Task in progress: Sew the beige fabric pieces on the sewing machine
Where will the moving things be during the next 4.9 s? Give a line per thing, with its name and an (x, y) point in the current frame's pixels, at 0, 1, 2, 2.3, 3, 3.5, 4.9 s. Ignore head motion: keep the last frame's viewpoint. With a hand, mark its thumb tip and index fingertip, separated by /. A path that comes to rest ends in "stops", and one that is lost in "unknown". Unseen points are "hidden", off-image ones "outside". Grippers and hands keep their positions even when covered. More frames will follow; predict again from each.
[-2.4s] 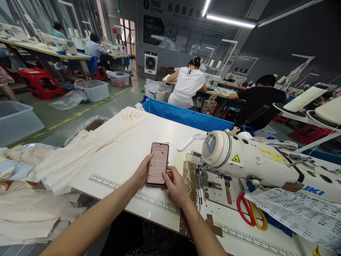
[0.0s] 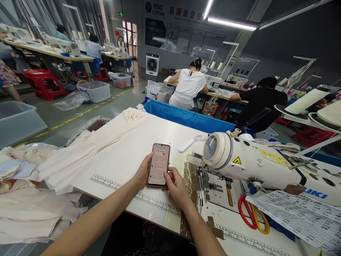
right hand: (165, 172)/(164, 172) (165, 173)/(163, 171) (165, 173)/(164, 172) (165, 173)/(164, 171) (166, 172)/(164, 172) (164, 172)/(163, 174) (165, 187)/(157, 182)

